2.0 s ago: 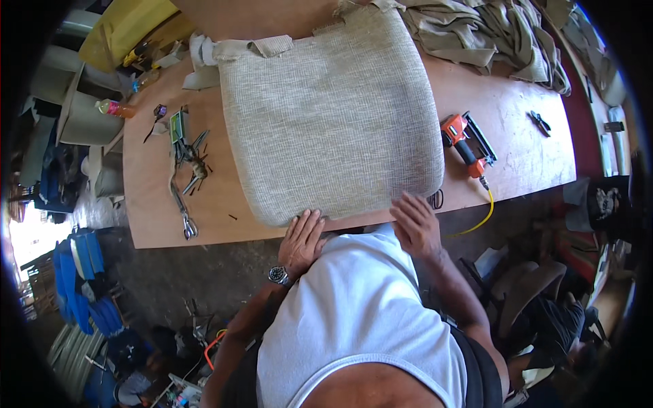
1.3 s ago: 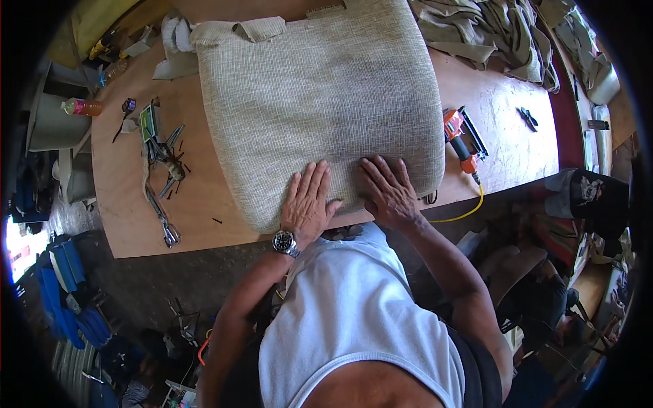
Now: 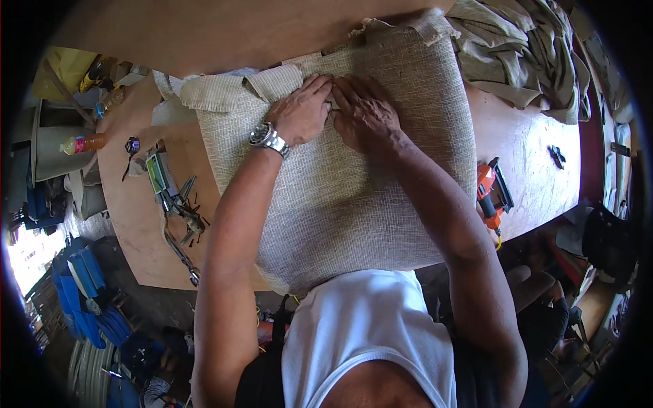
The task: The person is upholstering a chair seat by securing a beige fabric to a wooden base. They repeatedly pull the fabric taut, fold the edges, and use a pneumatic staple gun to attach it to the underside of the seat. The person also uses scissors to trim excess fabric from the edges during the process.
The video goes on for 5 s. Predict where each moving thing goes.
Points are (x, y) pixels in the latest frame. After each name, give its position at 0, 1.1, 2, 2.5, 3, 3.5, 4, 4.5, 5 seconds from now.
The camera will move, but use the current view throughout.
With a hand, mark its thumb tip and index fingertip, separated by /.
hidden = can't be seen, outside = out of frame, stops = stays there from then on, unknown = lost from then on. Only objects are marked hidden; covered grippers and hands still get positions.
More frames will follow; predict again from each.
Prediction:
left hand: (325, 104)/(327, 82) (300, 86)/(292, 66) (309, 78)/(307, 62) (305, 63)/(310, 57) (306, 113)/(299, 93) (308, 106)/(301, 83) (313, 102)/(308, 81) (327, 95)/(300, 71) (333, 92)/(303, 70)
right hand: (337, 111)/(336, 82) (325, 104)/(329, 74) (322, 159)/(323, 123) (315, 109)/(317, 80) (314, 97)/(318, 75) (319, 101)/(319, 93) (320, 103)/(318, 96) (468, 150)/(465, 132) (477, 202)/(491, 190)

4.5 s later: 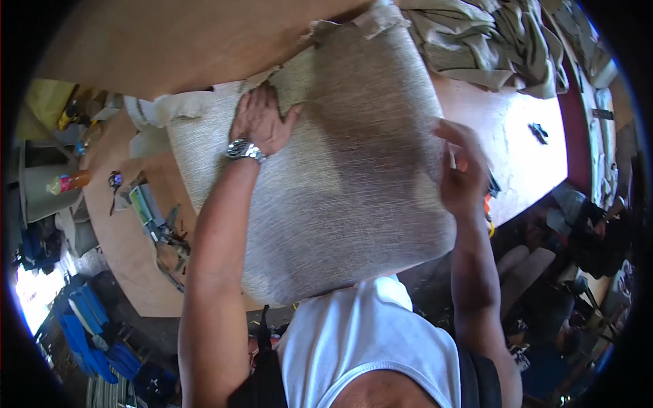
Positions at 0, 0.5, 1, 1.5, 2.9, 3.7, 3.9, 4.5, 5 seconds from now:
orange pneumatic staple gun: (490, 186) (475, 173) (525, 119) (282, 50) (274, 61) (266, 60) (265, 64) (258, 49) (271, 60)
left hand: (295, 107)/(266, 87) (300, 104)/(268, 85) (314, 99)/(277, 83) (321, 92)/(282, 79) (313, 100)/(276, 85) (309, 101)/(267, 87) (312, 103)/(270, 88) (309, 102)/(271, 88) (313, 96)/(279, 83)
right hand: (442, 143)/(437, 125) (463, 192)/(476, 178) (538, 156)/(534, 125) (279, 74)/(307, 50) (282, 78)/(293, 48) (266, 83)/(277, 56) (269, 85)/(282, 56) (264, 74)/(275, 44) (279, 78)/(289, 46)

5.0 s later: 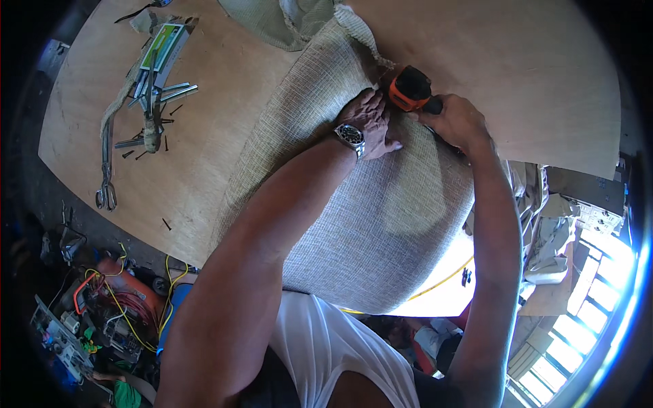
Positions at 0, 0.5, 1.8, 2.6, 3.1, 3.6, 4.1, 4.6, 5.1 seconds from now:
orange pneumatic staple gun: (419, 100) (409, 101) (429, 99) (407, 96) (390, 84) (403, 111) (434, 266) (399, 257) (402, 258)
chair seat covered in beige fabric: (347, 182) (347, 182) (347, 182) (347, 182) (347, 182) (347, 182) (336, 172) (322, 175) (315, 184)
left hand: (398, 142)/(382, 104) (396, 143)/(381, 104) (401, 147)/(387, 105) (396, 157)/(386, 121) (356, 256)/(368, 215) (266, 233)/(232, 203) (239, 215)/(224, 182) (213, 227)/(201, 200) (211, 239)/(198, 211)
right hand: (413, 117)/(430, 103) (405, 119)/(423, 110) (417, 117)/(431, 105) (404, 117)/(420, 104) (403, 112)/(413, 91) (407, 151)/(423, 135) (430, 287)/(432, 284) (392, 273)/(410, 267) (393, 273)/(411, 267)

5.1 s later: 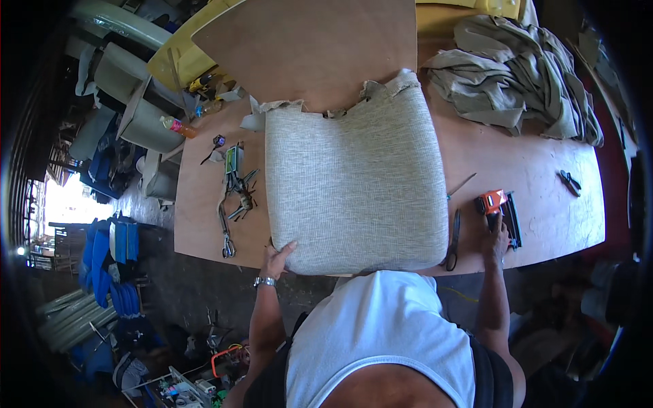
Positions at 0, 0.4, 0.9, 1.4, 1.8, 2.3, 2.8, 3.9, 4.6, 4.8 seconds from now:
large black-handled scissors: (454, 244) (454, 244) (454, 244) (454, 244) (454, 244) (454, 244) (454, 244) (454, 244) (412, 196) (397, 181)
chair seat covered in beige fabric: (355, 186) (357, 185) (367, 186) (360, 185) (361, 188) (360, 190) (361, 189) (366, 191) (384, 190) (383, 188)
left hand: (293, 244)/(287, 235) (293, 201)/(267, 175) (298, 127)/(289, 122) (296, 132)/(277, 141) (288, 136)/(268, 142) (288, 138)/(268, 139) (294, 135)/(272, 137) (291, 129)/(275, 126) (301, 126)/(278, 122) (300, 125)/(275, 119)
right hand: (489, 230)/(501, 212) (471, 213)/(478, 201) (301, 195)/(309, 169) (289, 149)/(301, 130) (290, 146)/(297, 132) (301, 144)/(308, 131) (300, 139)/(310, 128) (471, 273)/(475, 271) (452, 266)/(464, 264) (462, 270)/(466, 272)

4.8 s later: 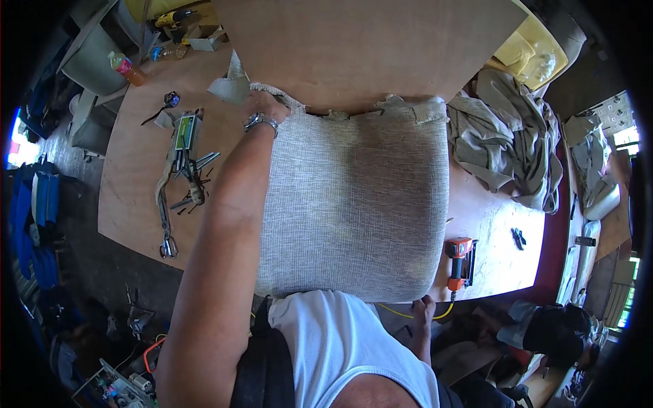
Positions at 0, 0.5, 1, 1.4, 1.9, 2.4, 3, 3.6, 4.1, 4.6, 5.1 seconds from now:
large black-handled scissors: (394, 221) (369, 166) (343, 135) (342, 134) (342, 130) (331, 139) (316, 135) (302, 131) (310, 165) (325, 246) (325, 246)
left hand: (287, 111)/(256, 93) (289, 113)/(258, 100) (285, 115)/(256, 105) (287, 115)/(259, 104) (286, 115)/(258, 105) (285, 115)/(256, 106) (273, 113)/(255, 108) (277, 109)/(258, 110) (273, 107)/(252, 106) (290, 108)/(265, 103) (279, 122)/(251, 114)
right hand: (415, 295)/(416, 296) (385, 180)/(374, 193) (354, 126)/(348, 138) (354, 121)/(355, 137) (352, 116)/(345, 127) (333, 139)/(331, 157) (330, 123)/(320, 146) (312, 117)/(306, 132) (315, 182)/(321, 191) (318, 218)/(325, 203) (285, 143)/(290, 125)

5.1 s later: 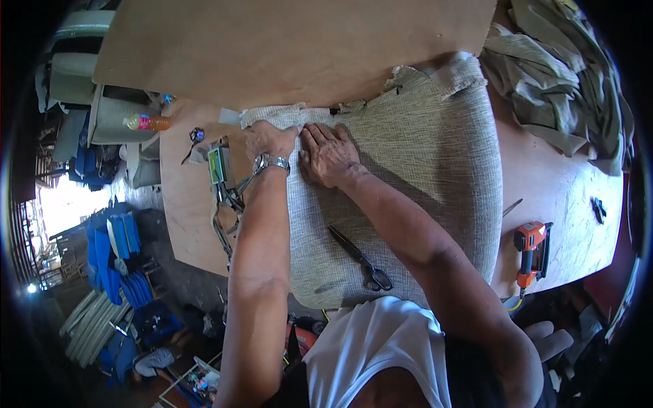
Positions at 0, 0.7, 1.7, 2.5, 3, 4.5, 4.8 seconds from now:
orange pneumatic staple gun: (532, 253) (532, 253) (532, 253) (532, 253) (532, 253) (545, 243) (586, 166)
chair seat covered in beige fabric: (394, 196) (377, 193) (386, 196) (384, 190) (385, 192) (393, 196) (393, 196)
left hand: (296, 130)/(266, 132) (314, 155)/(307, 127) (331, 148)/(316, 129) (331, 159)/(320, 138) (329, 163)/(321, 132) (350, 143)/(322, 118) (354, 138)/(334, 117)
right hand: (306, 153)/(309, 129) (313, 133)/(316, 116) (328, 115)/(333, 116) (338, 144)/(336, 140) (322, 153)/(319, 137) (537, 249)/(544, 250) (575, 201)/(584, 181)

